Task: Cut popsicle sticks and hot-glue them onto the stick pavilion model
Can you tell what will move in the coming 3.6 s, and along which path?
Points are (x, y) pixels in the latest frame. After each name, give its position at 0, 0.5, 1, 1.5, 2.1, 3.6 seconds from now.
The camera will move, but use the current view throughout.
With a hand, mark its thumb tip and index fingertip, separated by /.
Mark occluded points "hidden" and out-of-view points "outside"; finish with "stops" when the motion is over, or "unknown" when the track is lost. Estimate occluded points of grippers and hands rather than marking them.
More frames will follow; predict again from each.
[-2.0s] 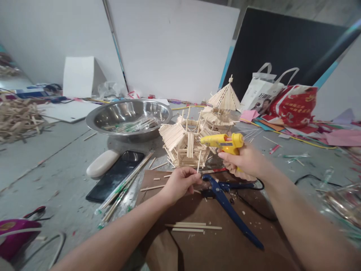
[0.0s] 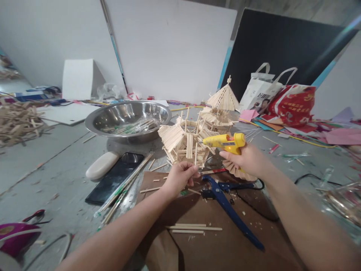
yellow hot glue gun: (227, 142) (223, 142) (219, 141) (219, 141) (217, 141) (222, 142)
short wooden stick: (196, 154) (193, 148) stops
left hand: (200, 166)/(197, 172) (198, 159)/(195, 165) (198, 158)/(195, 163) stops

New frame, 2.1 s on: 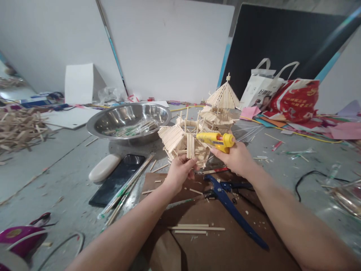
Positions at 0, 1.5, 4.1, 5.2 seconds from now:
yellow hot glue gun: (218, 140) (222, 141) (229, 143) (229, 140)
short wooden stick: (193, 225) (193, 225) (193, 225) (203, 226)
long wooden stick: (196, 228) (196, 228) (198, 198) (173, 209)
left hand: (198, 157)/(195, 163) (199, 158)/(194, 163) (196, 199)/(199, 199) (188, 232)/(187, 233)
right hand: (212, 149)/(213, 145) (215, 151)/(214, 145) (222, 154)/(223, 146) (222, 151)/(222, 146)

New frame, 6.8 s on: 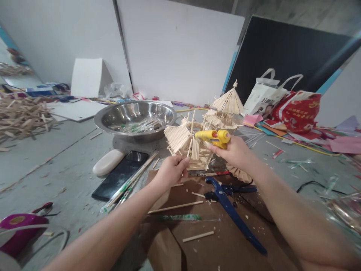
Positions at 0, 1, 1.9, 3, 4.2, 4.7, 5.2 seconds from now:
yellow hot glue gun: (215, 137) hidden (215, 147) (215, 139) (231, 141) (237, 143) (225, 140)
short wooden stick: (199, 236) (199, 236) (199, 236) (199, 236) (199, 236) (212, 233) (211, 178)
left hand: (191, 158)/(188, 169) (189, 160)/(187, 171) (190, 160)/(188, 172) (192, 157)/(192, 165) (189, 168)/(184, 178) (194, 253)/(194, 253) (199, 188)/(200, 189)

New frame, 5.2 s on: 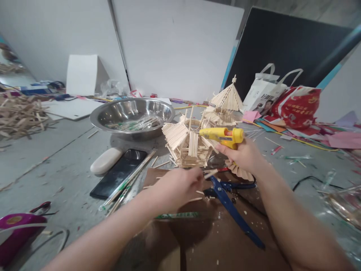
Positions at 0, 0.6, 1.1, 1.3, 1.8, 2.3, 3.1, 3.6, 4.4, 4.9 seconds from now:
yellow hot glue gun: (223, 137) (212, 134) (212, 134) (211, 134) (214, 139) (211, 144) (216, 138) (212, 136) stops
short wooden stick: (209, 175) (185, 145) (185, 146) (185, 145) (184, 145) (185, 144) (188, 143) stops
left hand: (198, 185)/(199, 186) (189, 158)/(190, 158) (189, 156)/(186, 163) (188, 156)/(186, 162) (186, 155)/(185, 166) (186, 156)/(186, 165) (188, 154)/(186, 164) stops

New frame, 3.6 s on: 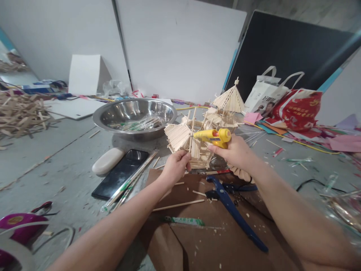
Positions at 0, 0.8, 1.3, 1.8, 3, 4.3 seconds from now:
yellow hot glue gun: (215, 137) (215, 137) (215, 137) hidden hidden (269, 191)
left hand: (191, 154)/(189, 163) (193, 154)/(190, 162) (193, 154)/(189, 163) (189, 155)/(190, 163) (194, 193)/(192, 196) (169, 179)/(167, 179)

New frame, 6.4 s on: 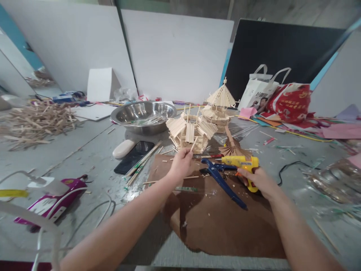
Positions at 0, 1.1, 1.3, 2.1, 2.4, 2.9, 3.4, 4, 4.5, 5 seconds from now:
yellow hot glue gun: (243, 165) (241, 165) (241, 165) (241, 165) (241, 165) (241, 165) (244, 163) (263, 159) (256, 162) (257, 165)
thin wooden stick: (193, 146) (195, 134) (195, 133) (195, 134) (195, 133) (195, 134) (196, 134) (204, 139) (195, 150) (182, 160)
left hand: (194, 151)/(194, 154) (199, 141)/(198, 146) (199, 141)/(197, 145) (197, 142)/(197, 144) (198, 142)/(197, 145) (198, 141)/(196, 146) (198, 141)/(196, 146) (204, 145)/(201, 149) (193, 156)/(190, 160) (186, 161)/(184, 166)
right hand: (237, 170)/(241, 176) (235, 171)/(239, 177) (234, 171)/(238, 177) (235, 171)/(239, 177) (235, 171)/(238, 178) (234, 171)/(239, 178) (238, 168)/(243, 175) (261, 156)/(259, 161) (261, 159)/(264, 163) (225, 181)/(228, 181)

